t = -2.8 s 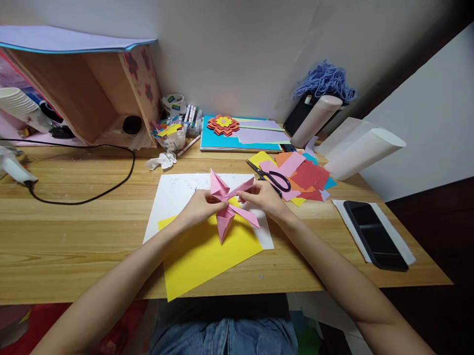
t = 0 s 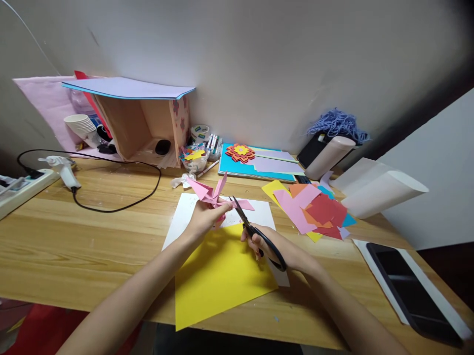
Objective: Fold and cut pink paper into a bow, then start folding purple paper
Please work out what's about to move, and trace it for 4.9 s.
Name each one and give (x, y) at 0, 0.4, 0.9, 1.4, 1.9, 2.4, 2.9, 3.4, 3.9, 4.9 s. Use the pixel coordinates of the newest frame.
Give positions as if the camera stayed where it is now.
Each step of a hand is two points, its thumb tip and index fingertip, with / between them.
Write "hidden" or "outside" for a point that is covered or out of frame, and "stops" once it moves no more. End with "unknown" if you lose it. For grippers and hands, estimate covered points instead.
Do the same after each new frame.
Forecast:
pink folded paper bow: (212, 197) (213, 198) (212, 197) (212, 196) (225, 229) (240, 214) (236, 215) (212, 195) (221, 202) (221, 203)
black-handled scissors: (252, 231) (252, 232) (250, 231) (250, 230) (272, 212) (280, 211) (276, 214) (264, 229) (259, 231) (256, 228)
left hand: (233, 204)/(230, 209) (236, 204)/(231, 212) (234, 204)/(231, 209) (232, 202)/(230, 205) (231, 221)/(236, 218) (234, 210)/(241, 197) (247, 217)/(245, 221) (224, 193)/(221, 200) (234, 203)/(228, 210) (235, 204)/(230, 211)
right hand: (252, 235)/(246, 243) (252, 237)/(245, 243) (247, 243)/(248, 244) (248, 243)/(249, 242) (262, 209)/(259, 218) (260, 213)/(267, 214) (255, 215)/(260, 217) (267, 240)/(261, 243) (262, 242)/(253, 244) (256, 241)/(259, 242)

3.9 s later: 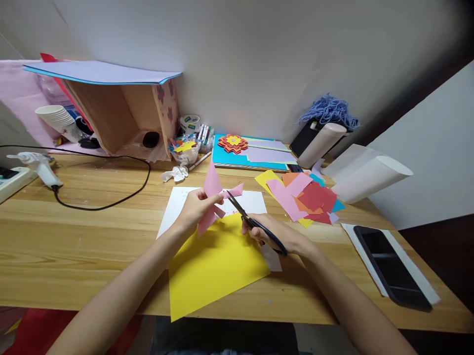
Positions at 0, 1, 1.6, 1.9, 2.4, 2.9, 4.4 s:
pink folded paper bow: (213, 194) (212, 196) (212, 196) (212, 197) (214, 198) (214, 199) (223, 225)
black-handled scissors: (250, 221) (247, 219) (246, 217) (246, 218) (247, 220) (258, 205) (271, 202)
left hand: (225, 195)/(220, 202) (226, 196)/(222, 203) (225, 196)/(221, 202) (225, 195)/(221, 202) (225, 197)/(222, 204) (224, 192)/(224, 199) (233, 216)/(239, 217)
right hand: (253, 232)/(246, 234) (248, 231)/(251, 232) (237, 231)/(252, 229) (235, 229)/(251, 230) (247, 232)/(250, 233) (243, 210)/(249, 215) (249, 204)/(256, 206)

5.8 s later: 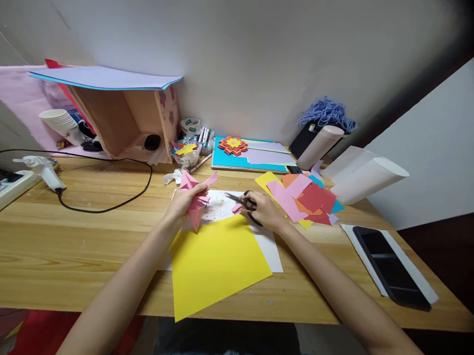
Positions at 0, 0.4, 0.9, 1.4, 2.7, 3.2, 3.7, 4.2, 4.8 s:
pink folded paper bow: (196, 198) (191, 190) (193, 198) (201, 194) (208, 197) (208, 197) (219, 224) (231, 199) (221, 207)
black-handled scissors: (246, 203) (236, 174) (198, 136) (251, 211) (245, 221) (244, 220) (262, 201) (273, 194) (262, 200)
small pink paper offcut: (238, 208) (226, 173) hidden hidden hidden hidden hidden hidden hidden
left hand: (208, 185)/(205, 188) (204, 187)/(202, 190) (205, 187)/(203, 192) (216, 190)/(216, 195) (226, 198)/(225, 203) (227, 198)/(225, 203) (228, 217)/(229, 214) (212, 188)/(216, 179) (235, 207)/(234, 210)
right hand: (241, 210)/(244, 208) (226, 175)/(231, 175) (192, 140)/(199, 143) (253, 215)/(249, 221) (248, 234)/(249, 233) (244, 234)/(249, 233) (254, 202)/(252, 210) (251, 200)/(259, 200) (243, 209)/(252, 204)

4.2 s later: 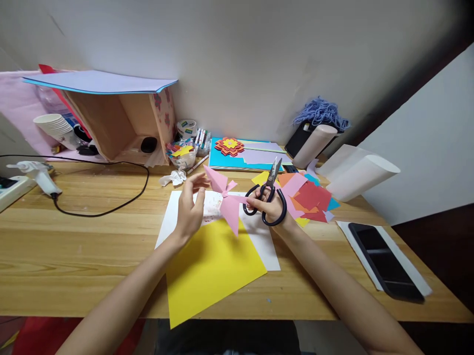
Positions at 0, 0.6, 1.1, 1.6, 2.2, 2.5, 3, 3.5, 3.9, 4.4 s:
pink folded paper bow: (227, 199) (217, 208) (202, 199) (203, 198) (204, 199) (204, 199) (201, 198) (201, 199) (199, 196) (211, 204)
black-handled scissors: (268, 193) (258, 199) (252, 202) (242, 218) (241, 218) (241, 218) (238, 217) (238, 217) (240, 219) (259, 198)
left hand: (208, 189)/(212, 180) (232, 207)/(231, 210) (219, 197)/(218, 198) (221, 196)/(221, 196) (223, 198)/(222, 198) (222, 198)/(222, 198) (220, 196)/(219, 196) (220, 195)/(219, 197) (216, 192)/(216, 194) (230, 206)/(228, 208)
right hand: (247, 200)/(255, 200) (239, 208)/(249, 204) (248, 203)/(243, 210) (239, 223)/(243, 233) (242, 223)/(241, 234) (239, 224)/(242, 234) (232, 228)/(242, 230) (230, 226)/(241, 229) (239, 227)/(243, 232) (237, 206)/(246, 206)

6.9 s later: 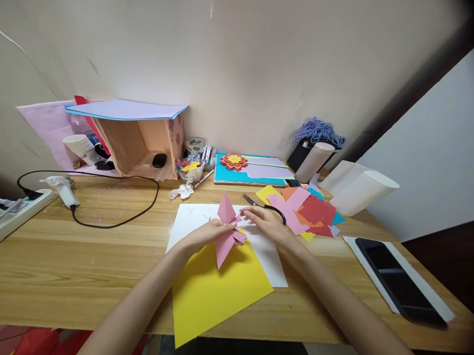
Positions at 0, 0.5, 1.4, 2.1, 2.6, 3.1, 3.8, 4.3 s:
pink folded paper bow: (227, 229) (234, 224) (243, 226) (244, 228) (245, 232) (242, 227) (237, 219) (233, 224)
left hand: (239, 223)/(244, 242) (237, 223)/(236, 231) (242, 227)/(242, 235) (243, 231)/(243, 238) (243, 233)/(242, 241) (233, 219)/(232, 213) (239, 218)/(239, 221) (238, 222)/(227, 228)
right hand: (247, 213)/(243, 214) (242, 225)/(241, 221) (248, 218)/(245, 214) (244, 223)/(242, 213) (248, 218)/(240, 217) (255, 217)/(248, 219) (250, 219)/(246, 217) (251, 238)/(239, 239)

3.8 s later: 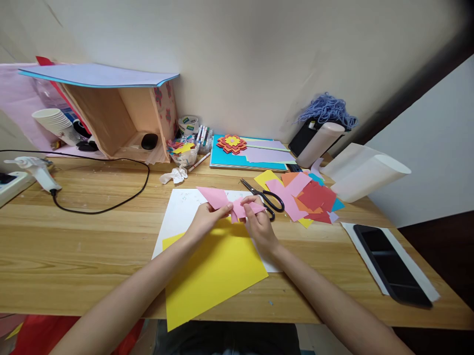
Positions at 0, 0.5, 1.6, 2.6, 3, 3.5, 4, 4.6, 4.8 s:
left hand: (234, 205)/(234, 208) (233, 209)/(221, 215) (234, 209)/(235, 212) (239, 210)/(242, 216) (237, 210)/(235, 209) (233, 207)/(233, 204) stops
right hand: (247, 205)/(242, 204) (246, 225)/(234, 227) (238, 215)/(235, 225) (241, 215)/(244, 216) (241, 213)/(242, 208) (241, 211)/(241, 213) (239, 212)/(241, 218) (244, 207)/(239, 211) (242, 210)/(239, 213)

